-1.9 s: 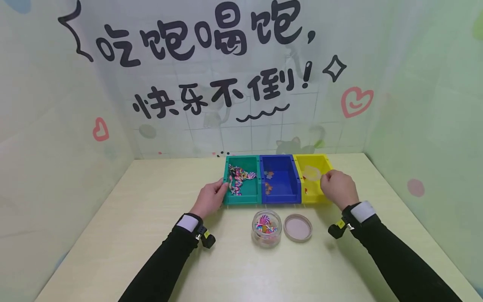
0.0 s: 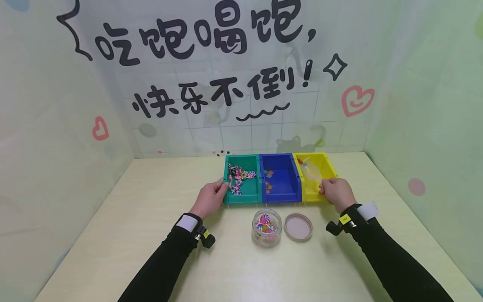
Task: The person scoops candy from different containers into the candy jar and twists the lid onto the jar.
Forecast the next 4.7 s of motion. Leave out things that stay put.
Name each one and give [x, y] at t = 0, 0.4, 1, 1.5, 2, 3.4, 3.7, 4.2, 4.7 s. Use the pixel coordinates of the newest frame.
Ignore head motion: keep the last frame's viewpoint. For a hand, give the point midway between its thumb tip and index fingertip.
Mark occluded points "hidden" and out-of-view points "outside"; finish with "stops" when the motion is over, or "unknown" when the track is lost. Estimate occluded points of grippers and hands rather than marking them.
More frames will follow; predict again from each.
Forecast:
translucent plastic scoop: [313, 172] [315, 173] [319, 170] [321, 169] [324, 162] [304, 193] [301, 199] [300, 201] [297, 198]
left hand: [226, 179] [226, 179] [224, 179] [219, 174] [234, 185] [261, 223] stops
right hand: [315, 183] [317, 185] [324, 184] [328, 181] [340, 176] [329, 191] [325, 195] stops

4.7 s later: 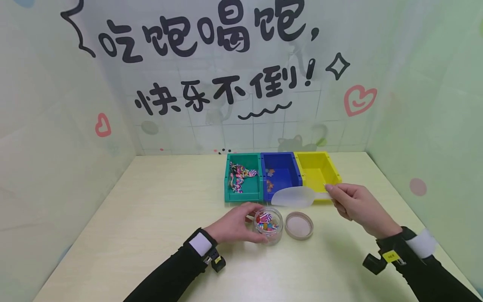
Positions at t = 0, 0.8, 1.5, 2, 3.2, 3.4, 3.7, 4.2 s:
translucent plastic scoop: [298, 197] [297, 171] [287, 153] [261, 167] [241, 177] [242, 174] stops
left hand: [262, 221] [239, 181] [223, 170] [225, 173] stops
right hand: [324, 196] [318, 187] [300, 165] [275, 170] [248, 182] stops

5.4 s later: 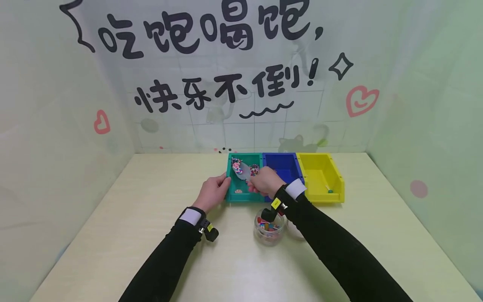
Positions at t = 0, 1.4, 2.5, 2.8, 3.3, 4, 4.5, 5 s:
translucent plastic scoop: [242, 170] [270, 162] [306, 172] [313, 175] [312, 188] [305, 207] [302, 205] [301, 205]
scoopful of swirl lollipop candies: [238, 166] [258, 154] [290, 167] [296, 172] [298, 186] [297, 210] [293, 209] [268, 221]
left hand: [227, 173] [221, 167] [256, 208] [261, 217] [263, 220] stops
right hand: [246, 183] [285, 176] [331, 186] [340, 188] [340, 195] [331, 205] [330, 200] [328, 198]

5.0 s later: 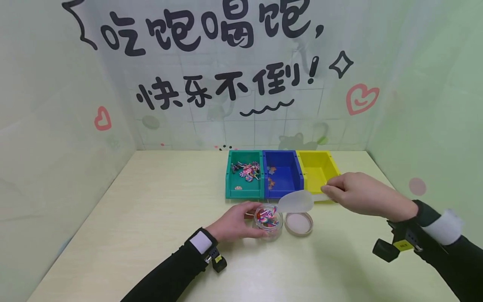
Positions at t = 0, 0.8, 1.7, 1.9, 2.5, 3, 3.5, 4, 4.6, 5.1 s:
translucent plastic scoop: [300, 201] [320, 149] [328, 179] [326, 183] stops
round pale pink jar lid: [299, 222] [299, 222] [299, 222] [299, 222] [299, 222] [299, 222] [299, 222] [311, 198] [308, 188] [278, 199]
right hand: [326, 194] [339, 168] [335, 191] [334, 194] [346, 180] [300, 203] [293, 218] [302, 193] [307, 187] [274, 204]

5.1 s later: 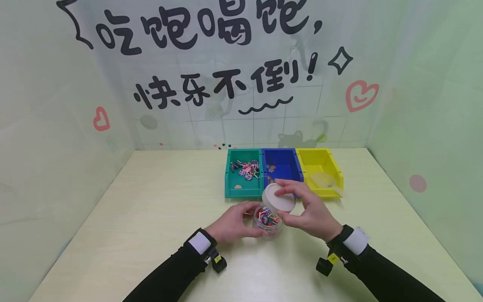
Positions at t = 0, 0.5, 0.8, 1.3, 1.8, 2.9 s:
round pale pink jar lid: [278, 198] [270, 211] stops
right hand: [274, 203] [263, 219] stops

